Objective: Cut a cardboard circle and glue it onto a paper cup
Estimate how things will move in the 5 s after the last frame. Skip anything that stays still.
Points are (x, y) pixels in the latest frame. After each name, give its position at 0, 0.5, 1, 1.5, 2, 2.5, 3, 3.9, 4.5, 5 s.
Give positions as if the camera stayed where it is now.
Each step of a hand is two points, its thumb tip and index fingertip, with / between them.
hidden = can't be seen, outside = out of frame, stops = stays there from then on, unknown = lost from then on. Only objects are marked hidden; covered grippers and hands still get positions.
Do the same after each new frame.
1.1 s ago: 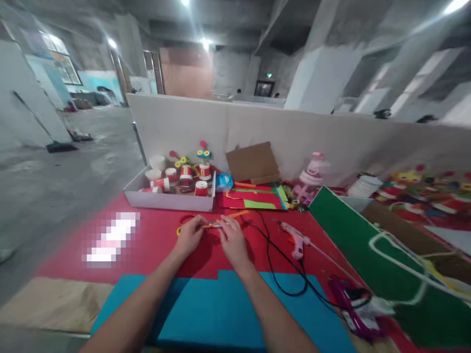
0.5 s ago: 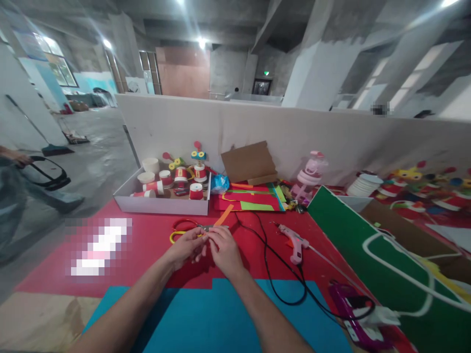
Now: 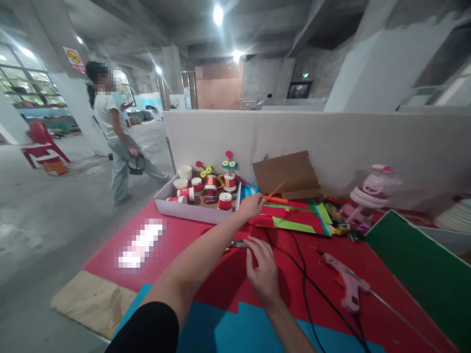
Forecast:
orange paper strip: (273, 192) (261, 207) stops
dark metal craft tool: hidden hidden hidden hidden (201, 185) (246, 241) (247, 253) stops
left hand: (265, 199)/(266, 201) (216, 200)/(216, 196) (221, 202)/(219, 197) (221, 201)/(219, 198) (196, 202)/(196, 196) (243, 265)/(246, 259) unknown
right hand: (251, 251)/(243, 240) (247, 252)/(238, 245) (229, 263)/(222, 251) (217, 257)/(215, 241) (247, 256)/(242, 250) (242, 258)/(239, 249) (248, 251)/(245, 251) stops

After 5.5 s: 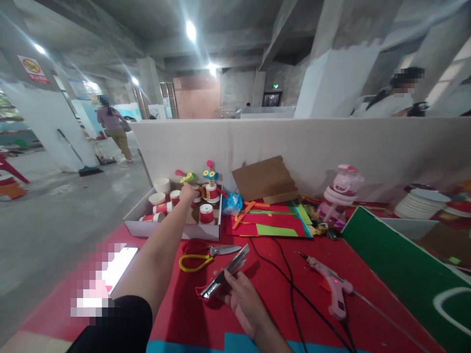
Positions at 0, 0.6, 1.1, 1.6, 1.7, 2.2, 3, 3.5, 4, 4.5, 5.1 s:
left hand: (200, 194)/(190, 186) (197, 195)/(195, 192) (185, 194)/(188, 186) (195, 194)/(187, 187) (196, 193)/(189, 185) (199, 193)/(196, 184) (194, 195)/(198, 184) (191, 190)/(196, 181) (192, 191)/(198, 182) (202, 193)/(212, 187) (206, 195)/(217, 186)

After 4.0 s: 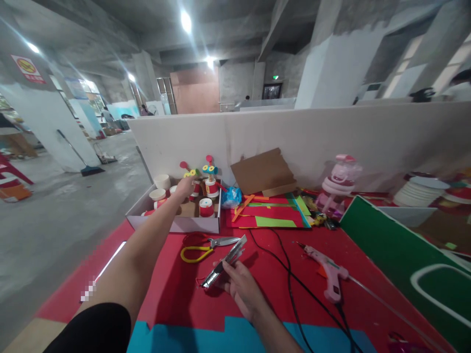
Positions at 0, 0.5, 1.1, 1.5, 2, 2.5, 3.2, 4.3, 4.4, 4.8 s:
dark metal craft tool: (224, 263) (224, 264) (225, 263) (224, 263) (224, 265) (233, 257) (239, 253) (236, 254) (235, 252) (232, 245)
left hand: (192, 186)/(197, 177) (201, 187)/(211, 181) (206, 190)/(216, 180) (196, 190)/(205, 181) (186, 196)/(194, 188) (200, 228)/(207, 223) (226, 259)/(233, 249) (219, 262)/(233, 247) (218, 262)/(232, 246) (215, 255)/(224, 241)
right hand: (224, 260)/(223, 261) (224, 260)/(223, 261) (224, 261)/(223, 261) (224, 262)/(223, 262) (223, 261)/(222, 262) (230, 255)/(230, 254) (236, 256)/(235, 250) (230, 260)/(231, 252) (229, 261)/(231, 252) (230, 254)/(236, 251)

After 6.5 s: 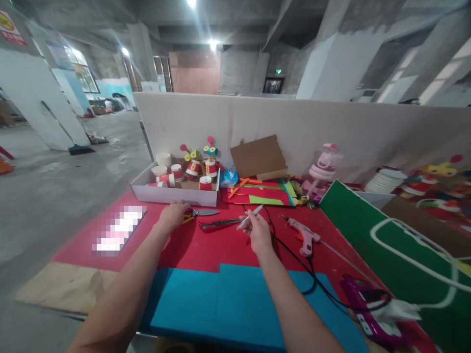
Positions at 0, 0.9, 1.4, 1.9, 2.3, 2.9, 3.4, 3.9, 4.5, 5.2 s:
orange paper strip: (238, 188) (238, 188) (238, 188) (238, 188) (238, 188) (238, 188) (238, 188) (238, 188) (246, 184) (250, 184)
dark metal craft tool: (219, 224) (219, 224) (218, 217) (222, 218) (221, 218) (189, 205) stops
white pen: (250, 217) (250, 218) (249, 218) (242, 218) (241, 219) (236, 220) (208, 215) (207, 214) hidden hidden
left hand: (184, 213)/(190, 210) (214, 218)/(214, 214) (210, 222)/(211, 218) (217, 216)/(219, 214) (209, 220)/(215, 216) (222, 221)/(222, 221) (199, 214)/(201, 216) (202, 217)/(201, 218) (244, 192)/(245, 183) (249, 199)/(253, 188)
right hand: (247, 209)/(246, 214) (248, 208)/(245, 214) (248, 209)/(245, 214) (239, 212)/(240, 217) (238, 212)/(238, 218) (232, 216)/(233, 220) (226, 220)/(227, 224) (228, 219)/(228, 224) (238, 214)/(235, 220) (238, 215)/(236, 223)

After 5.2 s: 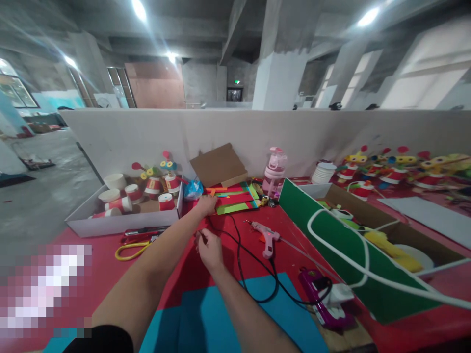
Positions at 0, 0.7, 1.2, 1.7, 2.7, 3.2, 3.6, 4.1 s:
orange paper strip: (213, 195) (203, 206) stops
pink hot glue gun: (267, 235) (267, 235) (267, 230) (267, 217) stops
black power cord: (245, 269) (245, 269) (245, 269) (245, 269) (235, 240) (293, 247) (253, 259) (283, 275)
left hand: (213, 210)/(217, 198) (168, 245)/(176, 242) (171, 248)/(178, 246) (173, 249)/(181, 248) (172, 251)/(180, 250) stops
right hand: (197, 233)/(196, 242) (202, 264)/(197, 267) (262, 248)/(269, 237) (243, 229)/(248, 224) (240, 245)/(240, 235) (295, 232)/(300, 214) (263, 247)/(247, 232) (286, 247)/(280, 244)

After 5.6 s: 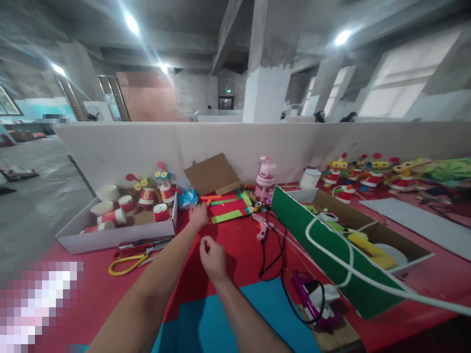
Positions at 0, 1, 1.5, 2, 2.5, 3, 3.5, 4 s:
orange paper strip: (208, 204) (214, 244) (211, 258) (216, 253) (183, 283) (164, 284) (174, 257) (186, 247)
bunch of colored paper strips: (225, 209) (223, 217) (229, 224) (224, 224) (196, 238) (190, 242) (193, 238) (204, 232)
left hand: (206, 217)/(205, 204) (216, 203)/(216, 204) (227, 223)/(221, 224) (219, 229)/(220, 223) (186, 257)/(191, 236) (160, 299)/(169, 300) (167, 273)/(176, 273) (177, 237)/(179, 239)
right hand: (204, 242)/(199, 244) (223, 235)/(230, 226) unknown

